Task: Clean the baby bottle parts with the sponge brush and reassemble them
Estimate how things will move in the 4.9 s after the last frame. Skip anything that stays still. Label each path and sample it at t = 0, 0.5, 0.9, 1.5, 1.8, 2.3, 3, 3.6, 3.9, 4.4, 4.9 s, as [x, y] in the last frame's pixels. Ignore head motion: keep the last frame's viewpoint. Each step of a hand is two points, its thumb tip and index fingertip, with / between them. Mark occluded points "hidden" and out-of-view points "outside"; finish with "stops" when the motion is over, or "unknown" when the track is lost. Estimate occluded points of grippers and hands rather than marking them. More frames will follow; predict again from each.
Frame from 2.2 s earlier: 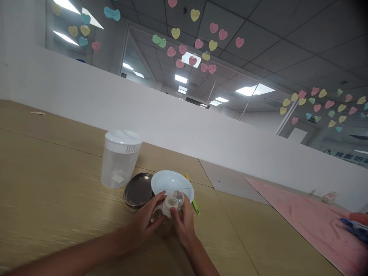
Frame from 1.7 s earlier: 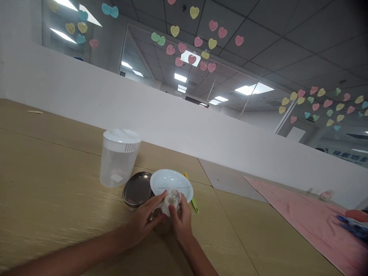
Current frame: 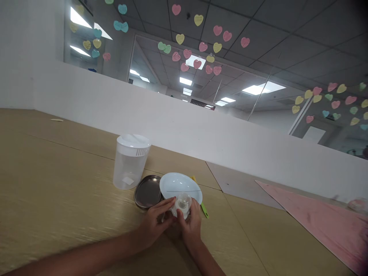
clear dome bottle cap: [184, 202] [190, 202] [190, 204] [218, 198] [202, 195] [188, 195] stops
white screw ring: [181, 208] [184, 208] [183, 208] [183, 209] [184, 209] [183, 209] [184, 208] [183, 208] [185, 208] [185, 207] [197, 201]
translucent bottle nipple: hidden hidden hidden [184, 204] [185, 204] [185, 204] [186, 203] [184, 203] [186, 202] [187, 203] [198, 202]
left hand: [175, 217]/[178, 201] [174, 225]/[177, 201] [174, 226]/[178, 203] [177, 227]/[179, 202] [176, 227]/[179, 203] [176, 227]/[179, 203] [174, 225]/[179, 203] [178, 227]/[179, 203] [176, 224]/[180, 203] [173, 224]/[180, 204] [178, 227]/[179, 203]
right hand: [179, 209]/[181, 203] [180, 210]/[189, 194] [181, 208]/[187, 197] [204, 200]/[215, 191] [195, 198]/[204, 187] [194, 199]/[194, 191] [182, 212]/[185, 204] unknown

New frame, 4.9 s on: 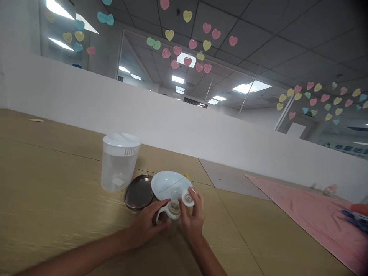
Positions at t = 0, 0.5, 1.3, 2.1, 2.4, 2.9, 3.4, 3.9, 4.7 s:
white screw ring: [188, 198] [207, 196] [211, 194] [189, 192] [186, 192] [186, 194] [190, 192] stops
translucent bottle nipple: [189, 199] [206, 199] [210, 196] [190, 189] [188, 189] [189, 190] [192, 190] [193, 192] [195, 196]
right hand: [183, 201]/[189, 190] [198, 196]/[206, 190] [202, 193]/[210, 189] [185, 194]/[189, 185] [183, 195]/[186, 186] [183, 195]/[187, 189] [187, 194]/[191, 187] [187, 194]/[191, 190] [189, 195]/[193, 191]

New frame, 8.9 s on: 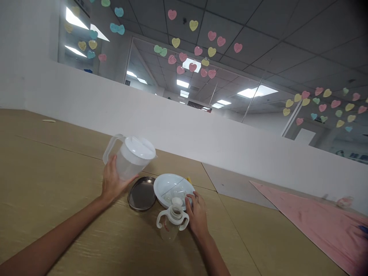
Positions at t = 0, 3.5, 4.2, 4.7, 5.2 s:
yellow sponge brush with green handle: [189, 180] [189, 180] [189, 180] [189, 180] [194, 192]
right hand: [187, 199]/[186, 196] [188, 199]/[185, 197] [190, 197]/[189, 193] [199, 199]/[199, 195] [195, 207]/[192, 202]

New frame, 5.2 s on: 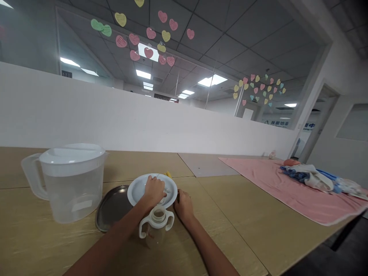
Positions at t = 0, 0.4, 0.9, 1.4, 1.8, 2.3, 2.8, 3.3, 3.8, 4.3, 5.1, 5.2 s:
clear dome bottle cap: [151, 192] [151, 192] [151, 192] [151, 192] [151, 192] [151, 192] [151, 192] [151, 192] hidden hidden [154, 184] [155, 183]
translucent bottle nipple: hidden hidden [161, 166] [157, 159] [156, 162] [150, 167] [151, 169] [157, 164] [173, 182] [158, 204] hidden hidden
yellow sponge brush with green handle: [174, 185] [179, 185] [175, 177] [162, 188] [169, 181] [171, 181] [171, 179] [172, 179] [172, 179] [170, 180] [172, 179] [173, 178]
left hand: [166, 193]/[163, 194] [161, 185]/[160, 187] [160, 169]/[157, 175] [154, 162]/[156, 165] [154, 165]/[154, 166] [150, 171]/[149, 174] [152, 172]/[150, 174] [155, 168]/[155, 174] [167, 186]/[164, 196] [148, 201]/[155, 203] [157, 194]/[161, 189] [157, 192]/[162, 185]
right hand: [178, 198]/[174, 194] [185, 199]/[181, 191] [184, 192]/[180, 182] [179, 198]/[172, 191] [183, 195]/[176, 186] [186, 194]/[180, 187] stops

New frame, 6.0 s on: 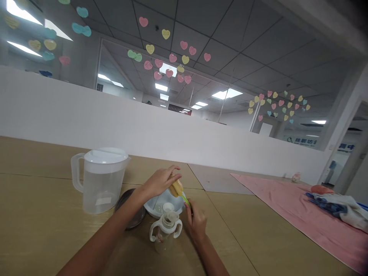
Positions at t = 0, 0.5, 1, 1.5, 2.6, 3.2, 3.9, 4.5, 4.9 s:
clear dome bottle cap: [175, 183] [176, 184] [180, 184] [179, 180] [172, 201] [177, 226] [176, 214] [173, 206] [170, 191]
yellow sponge brush with green handle: [182, 195] [184, 195] [186, 194] [188, 192] [188, 196] [191, 193] [188, 195] stops
left hand: [181, 175]/[181, 171] [178, 193]/[184, 188] [178, 189]/[188, 170] [172, 179]/[185, 172] [181, 201]/[168, 200] [192, 223]/[170, 214] [189, 205]/[172, 212] [180, 192]/[174, 212] [169, 176]/[174, 193]

